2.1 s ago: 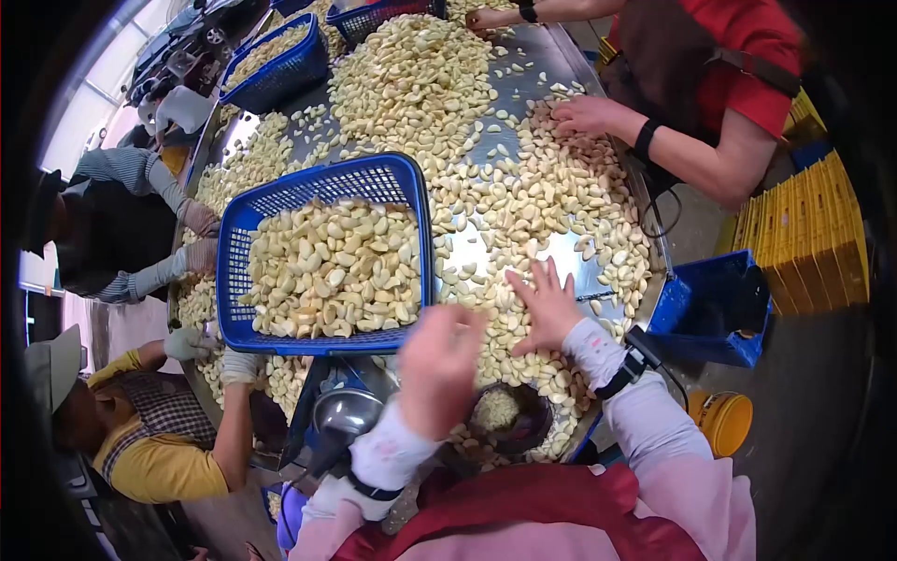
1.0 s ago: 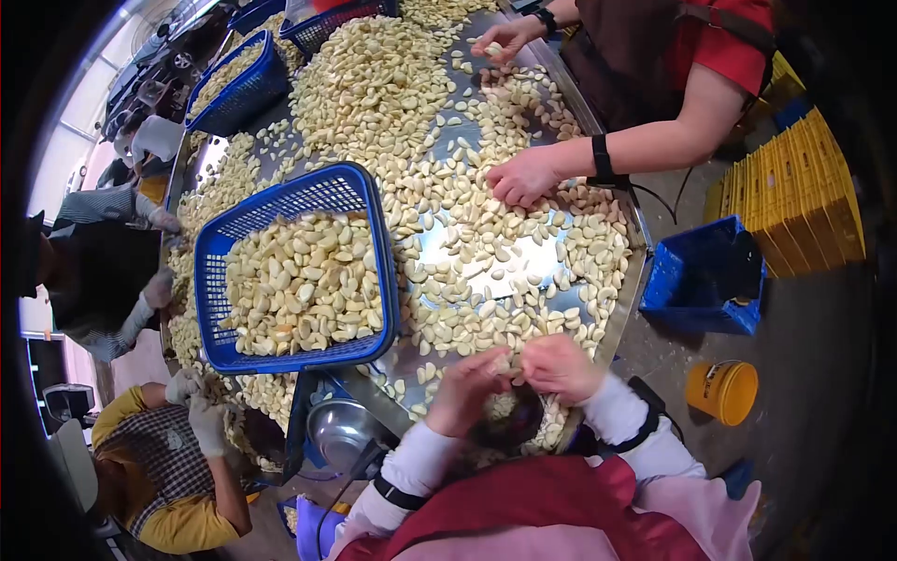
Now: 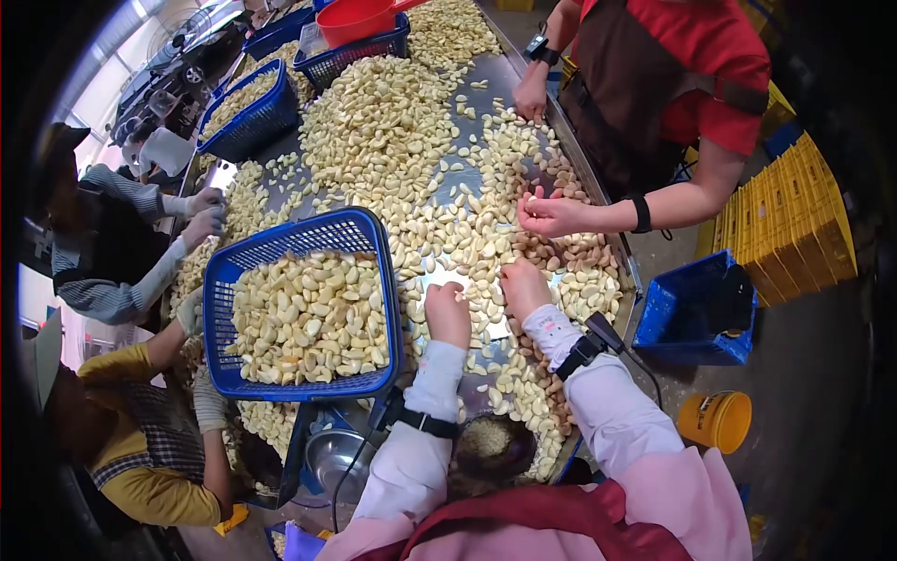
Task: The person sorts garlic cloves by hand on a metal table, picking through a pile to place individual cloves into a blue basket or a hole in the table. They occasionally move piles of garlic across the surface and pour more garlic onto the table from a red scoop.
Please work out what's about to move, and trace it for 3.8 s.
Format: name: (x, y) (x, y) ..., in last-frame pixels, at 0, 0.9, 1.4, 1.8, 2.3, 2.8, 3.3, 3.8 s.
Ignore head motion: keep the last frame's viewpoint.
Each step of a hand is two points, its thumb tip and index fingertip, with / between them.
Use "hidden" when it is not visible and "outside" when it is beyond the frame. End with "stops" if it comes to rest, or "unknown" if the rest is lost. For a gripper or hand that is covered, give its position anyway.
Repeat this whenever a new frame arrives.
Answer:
left hand: (458, 298)/(457, 289) (505, 392)/(503, 379) (509, 374)/(499, 337) (478, 347)/(466, 322) (503, 366)/(517, 366) (507, 356)/(518, 350) (510, 358)/(498, 309) (484, 377)/(479, 348)
right hand: (502, 283)/(506, 279) (514, 366)/(510, 393) (505, 315)/(507, 300) (464, 292)/(466, 290) (517, 365)/(509, 372) (611, 355)/(603, 376) (592, 344)/(586, 336) (539, 321)/(534, 317)

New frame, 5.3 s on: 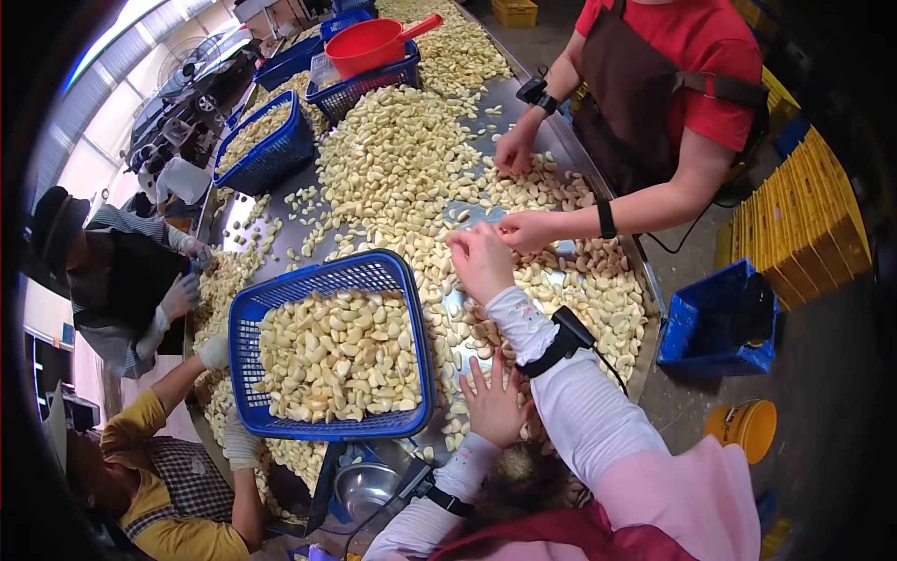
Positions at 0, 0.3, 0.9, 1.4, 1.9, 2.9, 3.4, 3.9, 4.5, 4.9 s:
left hand: (529, 401)/(514, 364) (536, 399)/(516, 362) (525, 402)/(511, 366) (528, 399)/(511, 362) (531, 404)/(515, 364) (580, 453)/(585, 414) (523, 391)/(519, 383) (514, 418)/(517, 408) (507, 417)/(515, 425) (542, 429)/(544, 431)
right hand: (447, 258)/(445, 257) (457, 265)/(459, 268) (391, 239)/(397, 239) (424, 265)/(420, 266) (388, 265)/(383, 255) (625, 333)/(626, 332) (612, 345)/(613, 343) (558, 377)/(560, 373) (519, 411)/(523, 427) (561, 414)/(574, 431)

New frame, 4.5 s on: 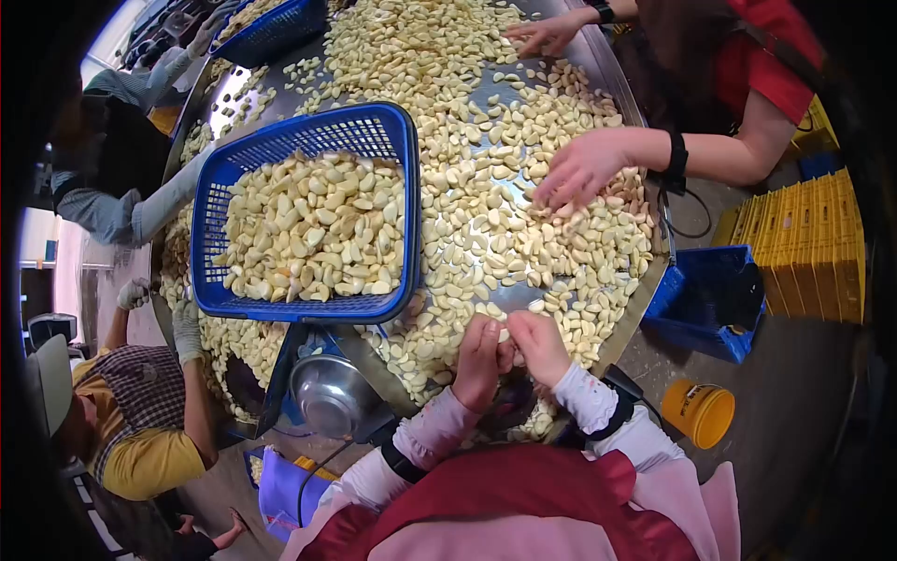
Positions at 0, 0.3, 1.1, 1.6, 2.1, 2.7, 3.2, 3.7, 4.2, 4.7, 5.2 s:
small handful of garlic cloves: hidden hidden hidden hidden hidden hidden hidden (514, 307) (475, 281) (481, 290) hidden
left hand: (492, 322)/(500, 333) (534, 342)/(536, 345) (457, 325)/(458, 316) (516, 319)/(520, 324) (552, 278)/(547, 235) (489, 382)/(502, 357) (536, 311)/(541, 299) (508, 290)/(520, 287) (461, 256)/(482, 252) (458, 264)/(487, 261) (442, 289)/(467, 326)
right hand: (508, 317)/(508, 338) (558, 328)/(567, 353) (548, 330)/(551, 318) (531, 315)/(533, 335) (591, 270)/(589, 240) (535, 344)/(530, 323) (577, 302)/(582, 304) (584, 295)/(595, 300) (530, 215)/(530, 214) (507, 269)/(508, 259) (472, 309)/(470, 248)

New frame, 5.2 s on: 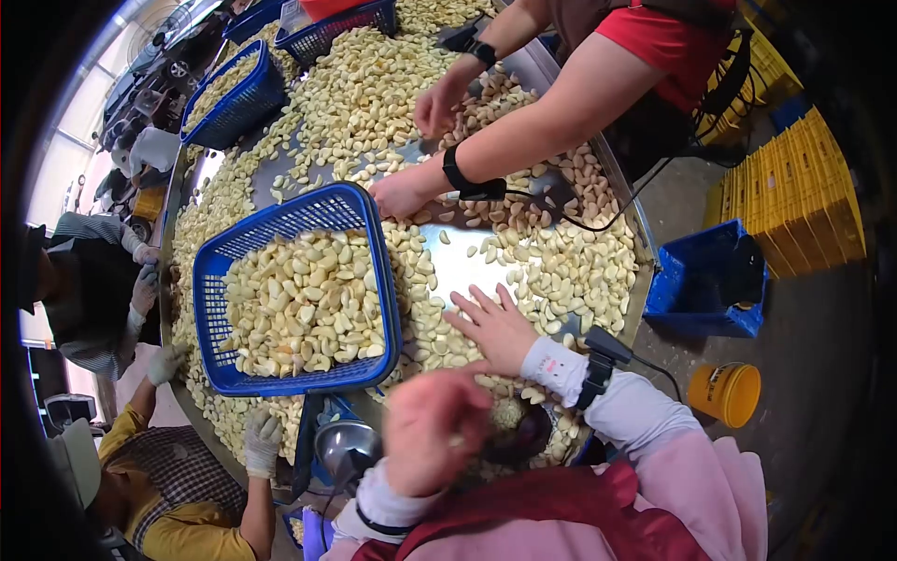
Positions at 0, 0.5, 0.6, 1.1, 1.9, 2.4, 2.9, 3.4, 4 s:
left hand: (417, 359)/(447, 386) (486, 361)/(478, 328) (484, 391)/(479, 352) (449, 428)/(429, 392) (441, 410)/(440, 401) (455, 438)/(449, 429) (405, 394)/(402, 390) (293, 360)/(280, 337) (476, 385)/(455, 335)
right hand: (467, 356)/(455, 299) (526, 364)/(519, 296) (546, 382)/(534, 314) (507, 370)/(505, 364) (474, 397)/(475, 393) (458, 404)/(458, 401) (305, 343)/(274, 329) (447, 370)/(440, 312) (576, 291)/(589, 241)

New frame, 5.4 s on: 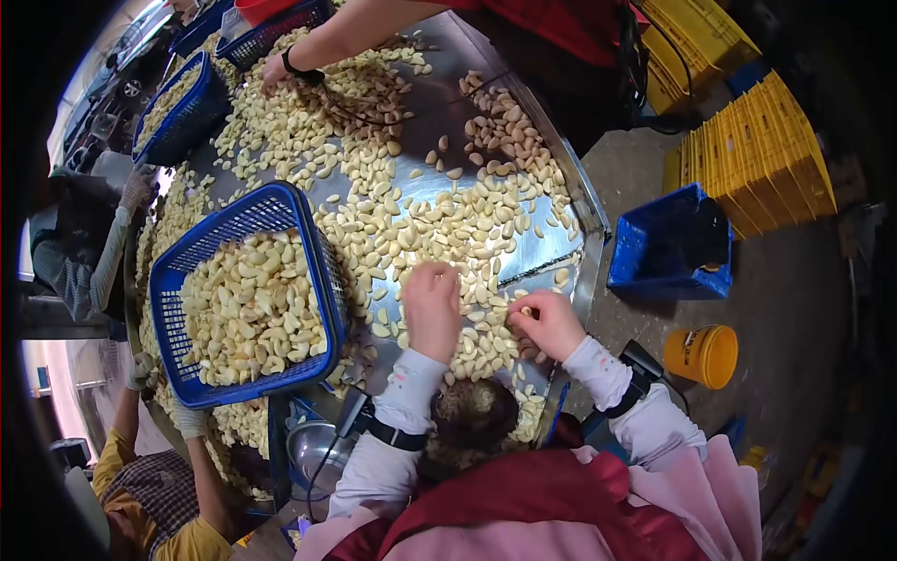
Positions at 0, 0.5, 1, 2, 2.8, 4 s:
left hand: (469, 299)/(469, 283) (478, 336)/(475, 314) (480, 323)/(472, 321) (438, 318)/(415, 283) (410, 322)/(390, 297) (384, 356)/(381, 341)
right hand: (515, 328)/(512, 322) (494, 326)/(497, 320) (517, 323)/(518, 318) (465, 305)/(473, 303) (288, 218)/(279, 174) (406, 344)/(406, 337)

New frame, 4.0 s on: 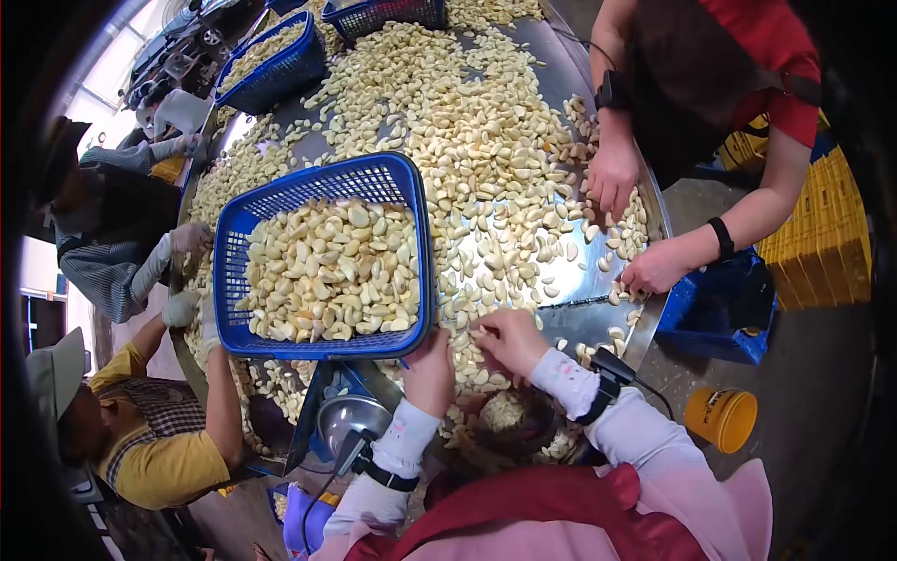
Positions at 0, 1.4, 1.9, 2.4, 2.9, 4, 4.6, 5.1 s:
pale garlic clove: hidden hidden hidden (550, 338) (570, 375) hidden hidden hidden
left hand: (452, 347)/(453, 332) (520, 374)/(524, 359) (527, 311)/(502, 270) (544, 347)/(551, 336) (563, 345)/(551, 358) (509, 327)/(503, 295) (494, 335)/(486, 296) (474, 317)/(440, 282)
right hand: (478, 340)/(478, 334) (532, 352)/(527, 380) (538, 288)/(542, 278) (549, 344)/(559, 349) (631, 353)/(630, 374) (416, 221)/(408, 194) (423, 153)/(420, 149) (459, 266)/(452, 243)

